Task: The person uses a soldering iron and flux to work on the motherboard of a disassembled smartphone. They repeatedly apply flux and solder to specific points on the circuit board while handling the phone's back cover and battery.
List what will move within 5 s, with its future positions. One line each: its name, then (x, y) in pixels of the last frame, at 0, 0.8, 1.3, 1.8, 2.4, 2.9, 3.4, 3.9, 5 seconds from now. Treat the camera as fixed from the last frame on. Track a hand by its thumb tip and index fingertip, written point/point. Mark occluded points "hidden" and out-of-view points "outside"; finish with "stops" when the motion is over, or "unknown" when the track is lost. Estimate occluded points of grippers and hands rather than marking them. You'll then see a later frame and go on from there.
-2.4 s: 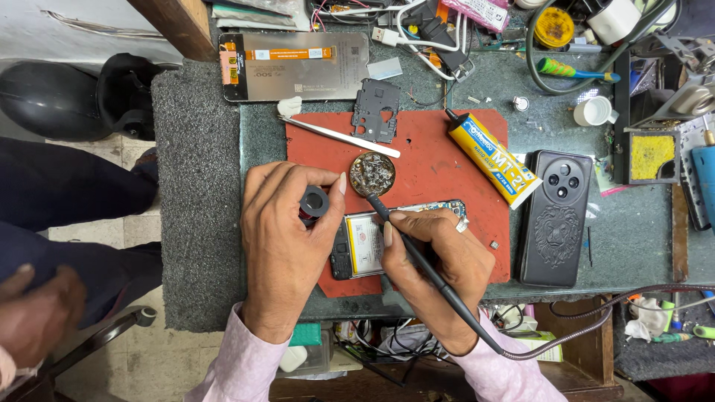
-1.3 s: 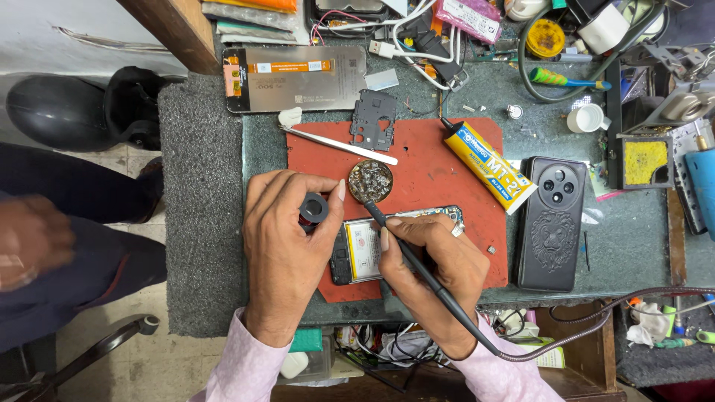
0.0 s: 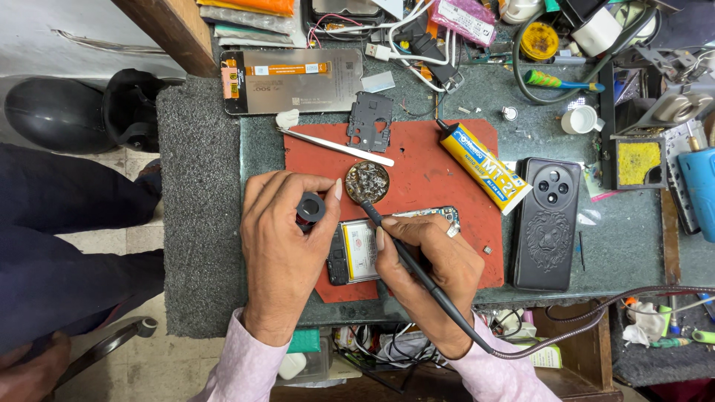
black soldering iron: (419, 271) (419, 271) (419, 272) (490, 266) (550, 330) (538, 337) (535, 332) (556, 312) (523, 333)
small black wire spool: (311, 208) (310, 209) (309, 209) (297, 217) (426, 293) (445, 275) (444, 272) (442, 293) (444, 275)
left hand: (339, 191)/(324, 192) (338, 192)/(325, 193) (338, 193)/(325, 194) (334, 198)/(320, 197) (450, 283)/(448, 270) (465, 266)/(465, 252) (465, 261)/(461, 245) (475, 284)/(471, 268) (465, 265)/(462, 249)
right hand: (380, 236)/(391, 227) (382, 237)/(392, 228) (379, 237)/(390, 228) (470, 229)/(479, 220) (511, 284)/(531, 281) (505, 296)/(519, 279) (500, 293)/(518, 280) (495, 280)/(520, 269) (497, 303)/(513, 283)

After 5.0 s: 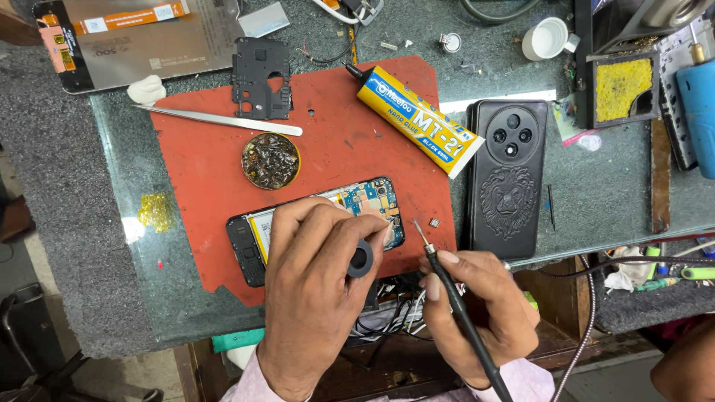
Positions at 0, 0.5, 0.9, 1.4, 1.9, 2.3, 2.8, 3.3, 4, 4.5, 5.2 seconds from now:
right hand: (434, 277)/(451, 255) (429, 267)/(440, 248) (423, 267)/(436, 245) stops

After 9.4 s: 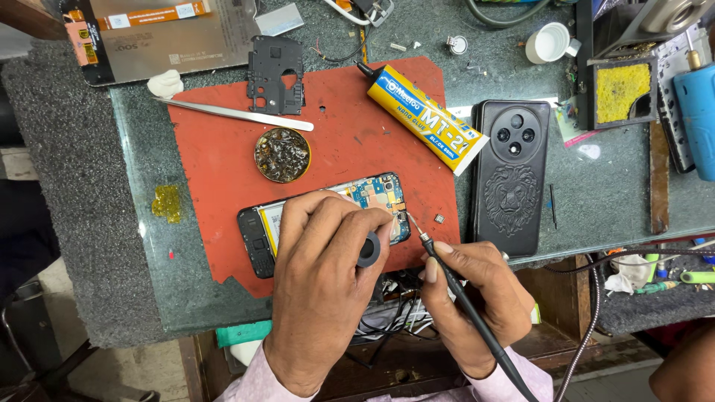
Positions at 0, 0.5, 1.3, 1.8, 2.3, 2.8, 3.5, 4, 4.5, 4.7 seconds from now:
black soldering iron: (465, 301) (684, 283) outside outside stops
small black wire spool: (368, 249) (353, 247) (357, 283) stops
loose silver Vivo battery: hidden hidden outside (42, 391) (397, 265) (386, 256) (404, 197) (400, 200) (386, 207) (386, 207)
left hand: (392, 237)/(385, 219) (389, 252)/(373, 210) outside/(61, 279) (111, 374)/(93, 293) (320, 314)/(290, 199) (368, 252)/(383, 195) (345, 231)/(339, 158) (352, 236)/(352, 177) (343, 240)/(353, 201) (344, 240)/(351, 201)
right hand: (431, 261)/(445, 248) (631, 216)/(643, 205) outside (444, 296)/(446, 266) (455, 262)/(451, 208) (418, 256)/(427, 205) (425, 243)/(483, 136) (420, 244)/(482, 145) (410, 250)/(471, 152) (409, 251)/(470, 153)

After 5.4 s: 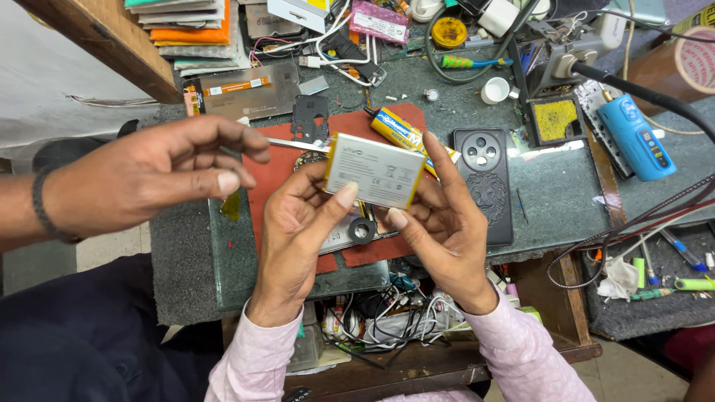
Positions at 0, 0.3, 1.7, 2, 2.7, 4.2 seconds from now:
black soldering iron: (609, 79) (609, 79) (602, 80) (611, 78) (633, 103) (423, 175)
loose silver Vivo battery: (374, 172) (316, 166) hidden hidden hidden hidden
round flux tin: (309, 163) (309, 163) (309, 163) (309, 163) (321, 161) (365, 154)
left hand: (349, 195)/(349, 171) (292, 187)/(285, 167) (270, 194)/(260, 180) (279, 194)/(271, 181) (338, 179)/(303, 127) (455, 253)/(458, 218)
right hand: (395, 217)/(432, 137) (504, 166)/(563, 136) (584, 63)/(574, 60) (592, 64)/(581, 61) (635, 108)/(630, 92) (394, 172)/(397, 156)

